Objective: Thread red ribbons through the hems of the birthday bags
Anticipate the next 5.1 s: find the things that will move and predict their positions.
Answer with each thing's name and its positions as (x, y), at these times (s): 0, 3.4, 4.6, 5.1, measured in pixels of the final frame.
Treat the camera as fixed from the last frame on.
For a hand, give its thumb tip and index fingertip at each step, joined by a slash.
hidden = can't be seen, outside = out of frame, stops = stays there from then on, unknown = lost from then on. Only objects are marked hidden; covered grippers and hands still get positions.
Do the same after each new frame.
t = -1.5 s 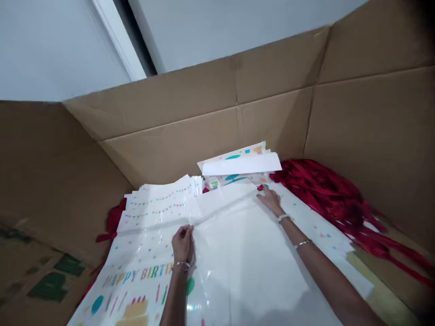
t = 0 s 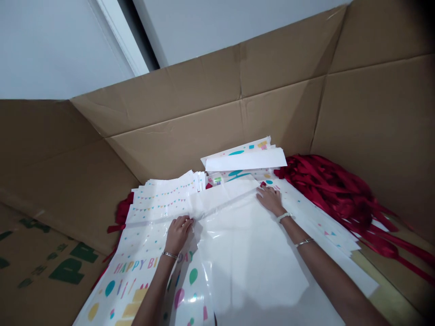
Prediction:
red satin ribbon: (263, 185) (190, 221) (185, 223) (188, 221)
left hand: (191, 223)/(193, 223) (186, 222)/(188, 224) (181, 225)/(182, 230) (165, 229)/(165, 231)
right hand: (259, 194)/(257, 189) (261, 194)/(261, 189) (261, 193)/(262, 186) (283, 181)/(282, 178)

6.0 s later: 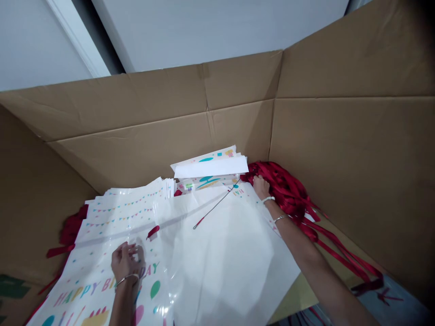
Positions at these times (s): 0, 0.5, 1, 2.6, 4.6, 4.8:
long metal threading needle: (216, 205) (216, 205) (216, 205) (216, 205) (222, 204) (228, 256)
red satin ribbon: hidden hidden (257, 189) (269, 78) hidden (233, 301)
right hand: (255, 179)/(254, 179) (257, 177)/(256, 179) (252, 182)/(251, 183) (264, 45)/(260, 47) (185, 175)/(187, 179) (192, 220)/(192, 224)

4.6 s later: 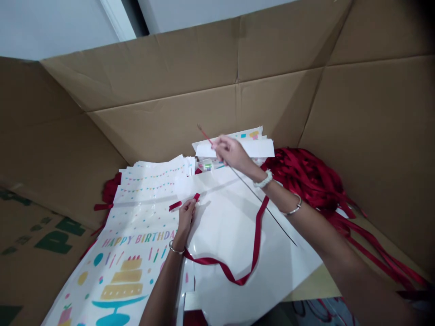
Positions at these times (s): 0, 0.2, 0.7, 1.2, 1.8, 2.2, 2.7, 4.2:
white plastic birthday bag: (245, 240) (245, 240) (245, 240) (245, 240) (245, 240) (245, 240) (245, 240) (152, 246)
long metal threading needle: (246, 185) (247, 235) (242, 244) (243, 243) (243, 244) (238, 237) (239, 240) (291, 210)
red satin ribbon: (175, 206) (175, 206) (175, 206) (175, 206) (175, 206) (175, 206) (175, 206) (159, 177)
red satin ribbon: hidden (248, 274) (248, 277) (246, 278) (245, 278) (248, 281) (250, 285) (265, 224)
right hand: (212, 150)/(212, 155) (212, 197)/(213, 201) (210, 207)/(208, 210) (207, 210)/(207, 215) (206, 212)/(206, 218) (203, 209)/(204, 214) (203, 207)/(203, 212) (256, 191)/(259, 191)

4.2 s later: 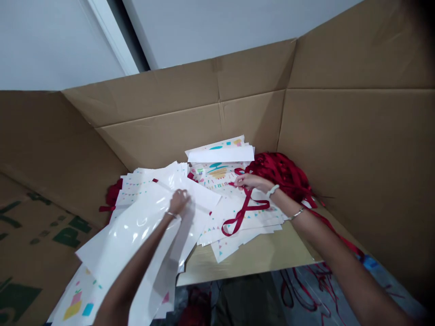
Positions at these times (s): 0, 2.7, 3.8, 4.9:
white plastic birthday bag: (150, 240) (162, 255) stops
long metal threading needle: (262, 202) (250, 200) hidden hidden
red satin ribbon: (156, 180) (140, 206) stops
red satin ribbon: (241, 214) (232, 213) (234, 205) (242, 197)
left hand: (186, 195)/(182, 191) (210, 211)/(212, 203) stops
right hand: (234, 188)/(237, 188) (217, 204)/(223, 204) (241, 202)/(240, 202) (257, 184)/(253, 183)

